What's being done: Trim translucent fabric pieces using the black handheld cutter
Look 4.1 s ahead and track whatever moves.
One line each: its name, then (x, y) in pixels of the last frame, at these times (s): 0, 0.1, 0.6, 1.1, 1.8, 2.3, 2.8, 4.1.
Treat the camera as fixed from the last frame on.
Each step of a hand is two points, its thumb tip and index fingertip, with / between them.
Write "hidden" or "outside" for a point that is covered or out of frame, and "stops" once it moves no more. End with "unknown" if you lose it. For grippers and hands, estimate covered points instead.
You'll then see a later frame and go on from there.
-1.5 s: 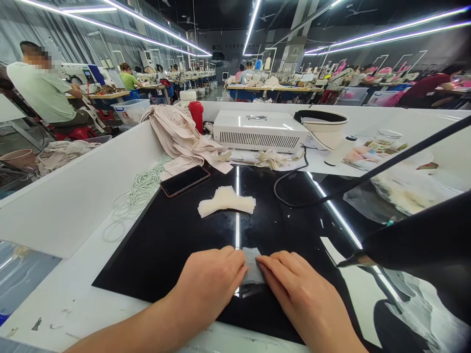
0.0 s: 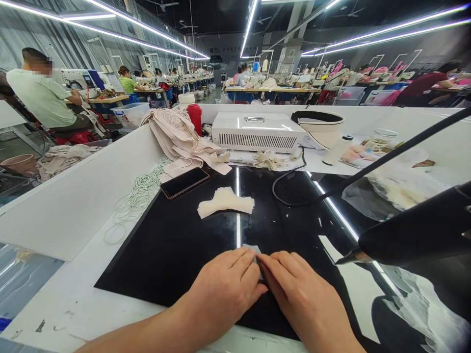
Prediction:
translucent fabric piece: (256, 259) (256, 259) (257, 259) (257, 259) (258, 261) (261, 266) stops
black handheld cutter: (436, 229) (436, 229) (436, 229) (436, 229) (436, 229) (436, 229) outside (343, 186)
left hand: (270, 286)/(259, 265) (270, 286)/(260, 265) (271, 286)/(261, 268) (270, 285)/(260, 266) (272, 283)/(261, 262) (270, 284)/(257, 267) (273, 294)/(258, 275) (275, 293)/(259, 271)
right hand: (270, 264)/(259, 258) (271, 266)/(259, 258) (270, 265)/(258, 256) (271, 265)/(257, 254) (271, 270)/(258, 255) (318, 286)/(305, 274) (433, 198)/(422, 157) (285, 196)/(312, 196)

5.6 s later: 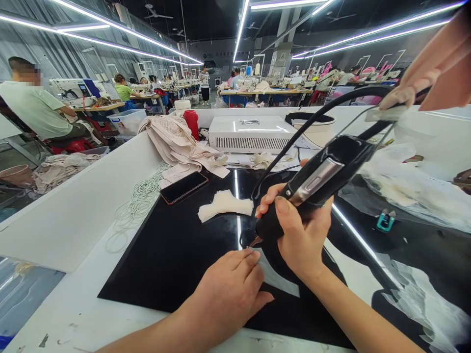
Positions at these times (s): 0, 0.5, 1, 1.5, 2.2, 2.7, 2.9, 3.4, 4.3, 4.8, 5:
translucent fabric piece: (263, 268) (259, 264) (262, 266) (262, 265) (255, 263) (251, 268) (252, 268) (246, 267) (243, 273) (255, 279) (256, 278)
black handheld cutter: (317, 184) (431, 223) (443, 233) (470, 240) (405, 216) (321, 193) (313, 192) (294, 196) (297, 203) (356, 191) (361, 192)
left hand: (278, 294)/(262, 272) (271, 291)/(266, 271) (268, 287)/(264, 269) (269, 288)/(264, 270) (222, 249)/(231, 245) (224, 272)/(228, 262) (224, 281)/(231, 271) (223, 282)/(228, 272) (214, 267)/(222, 267) (230, 298)/(232, 299) (237, 283)/(243, 278)
right hand: (273, 194)/(293, 191) (350, 231)/(364, 206) (365, 243)/(381, 222) (383, 255)/(391, 223) (330, 233)/(344, 209) (259, 217)/(270, 198) (250, 217)/(263, 198) (234, 218)/(255, 190) (235, 224)/(252, 202) (274, 228)/(295, 191) (278, 214)/(302, 191)

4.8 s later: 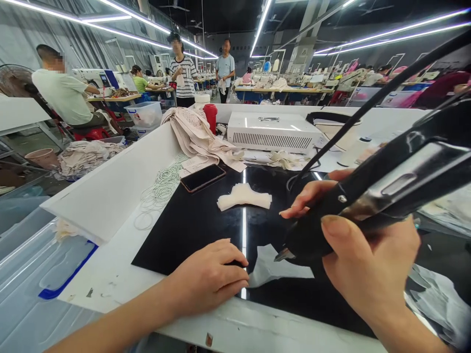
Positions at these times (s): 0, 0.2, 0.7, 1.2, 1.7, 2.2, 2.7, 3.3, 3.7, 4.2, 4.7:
translucent fabric piece: (271, 266) (272, 265) (275, 268) (273, 268) (271, 272) (261, 275) (259, 276) (266, 256) (254, 241) (257, 245) (258, 250)
black handheld cutter: (394, 184) (398, 186) (372, 195) (365, 199) (370, 206) (368, 221) (342, 231) (401, 201) (408, 200) (365, 188) (368, 191)
left hand: (247, 279)/(247, 281) (254, 267)/(258, 263) (257, 302)/(271, 254) (261, 313)/(273, 252) (259, 309)/(277, 254) (257, 308)/(278, 249) (257, 308)/(280, 250) (249, 280)/(247, 269) (228, 219)/(240, 221) (266, 291)/(267, 243) (268, 292)/(270, 245)
right hand: (313, 209)/(330, 181) (315, 199)/(336, 182) (307, 206)/(322, 186) (305, 210)/(321, 189) (304, 218)/(316, 198) (303, 231)/(310, 209) (293, 238)/(299, 214) (326, 211)/(340, 193) (331, 205)/(350, 192) (307, 197)/(323, 183) (311, 201)/(328, 187)

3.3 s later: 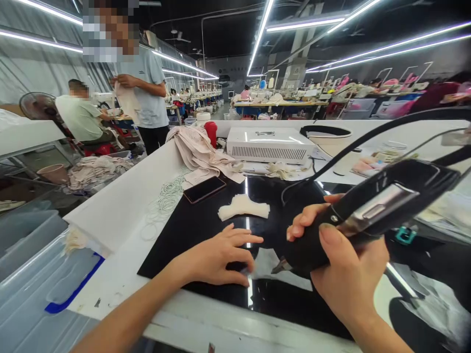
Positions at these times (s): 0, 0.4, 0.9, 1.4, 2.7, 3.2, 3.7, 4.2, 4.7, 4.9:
translucent fabric piece: (267, 266) (256, 251) (259, 256) (260, 260) (261, 261) (263, 261) (262, 262) (262, 262) (273, 264) (278, 273)
black handheld cutter: (372, 208) (380, 207) (345, 197) (348, 200) (364, 223) (401, 220) (369, 213) (360, 217) (392, 207) (397, 202)
left hand: (252, 291)/(250, 280) (230, 229)/(241, 231) (269, 303)/(269, 253) (271, 304)/(271, 255) (271, 304)/(272, 254) (271, 302)/(274, 256) (273, 300)/(276, 259) (272, 304)/(274, 258) (267, 282)/(266, 284) (272, 283)/(276, 286)
right hand: (311, 218)/(326, 202) (317, 213)/(334, 201) (296, 206)/(311, 193) (300, 209)/(316, 197) (309, 237)/(319, 215) (336, 225)/(345, 206) (313, 222)/(323, 204) (304, 226)/(317, 210) (331, 215)/(346, 203) (334, 209)/(349, 202)

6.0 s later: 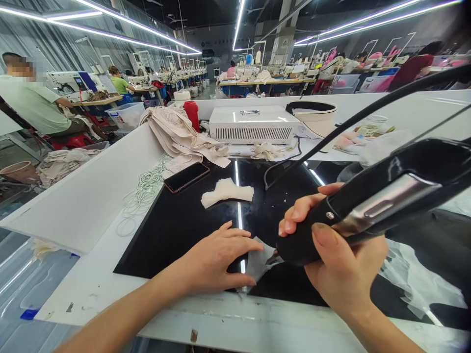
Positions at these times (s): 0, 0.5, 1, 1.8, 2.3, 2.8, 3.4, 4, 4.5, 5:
black handheld cutter: (375, 201) (380, 202) (376, 198) hidden hidden hidden (430, 201) (421, 197) (423, 192) (442, 189)
left hand: (252, 290)/(264, 253) (255, 287)/(267, 269) (256, 289)/(265, 270) (257, 298)/(267, 268) (259, 297)/(266, 270) (259, 298)/(269, 268) (260, 304)/(261, 272) (261, 310)/(268, 265) stops
right hand: (308, 220)/(322, 194) (309, 218)/(323, 195) (307, 210)/(325, 189) (310, 222)/(323, 196) (307, 230)/(318, 203) (304, 244)/(311, 211) (335, 201)/(356, 185) (322, 206)/(339, 190) (330, 198)/(343, 189) (339, 194)/(349, 190)

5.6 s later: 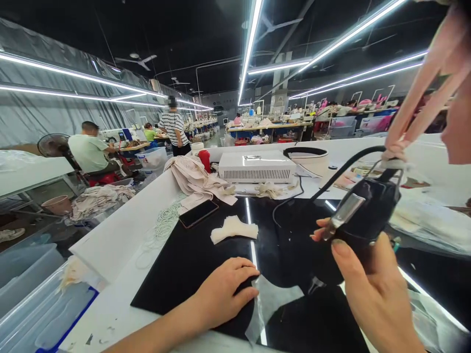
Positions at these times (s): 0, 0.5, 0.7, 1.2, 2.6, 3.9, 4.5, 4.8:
translucent fabric piece: (269, 298) (267, 297) (259, 290) (241, 246) hidden hidden hidden hidden
black handheld cutter: (358, 222) (391, 218) stops
left hand: (260, 294)/(264, 278) (261, 287)/(261, 286) (258, 278)/(253, 281) (244, 244)/(237, 242) (238, 234)/(241, 240) (335, 343)/(329, 333) (332, 338)/(334, 332) (335, 339)/(337, 332)
right hand: (326, 236)/(328, 224) (282, 292)/(270, 275) (265, 279)/(255, 259) (252, 244)/(249, 251) unknown

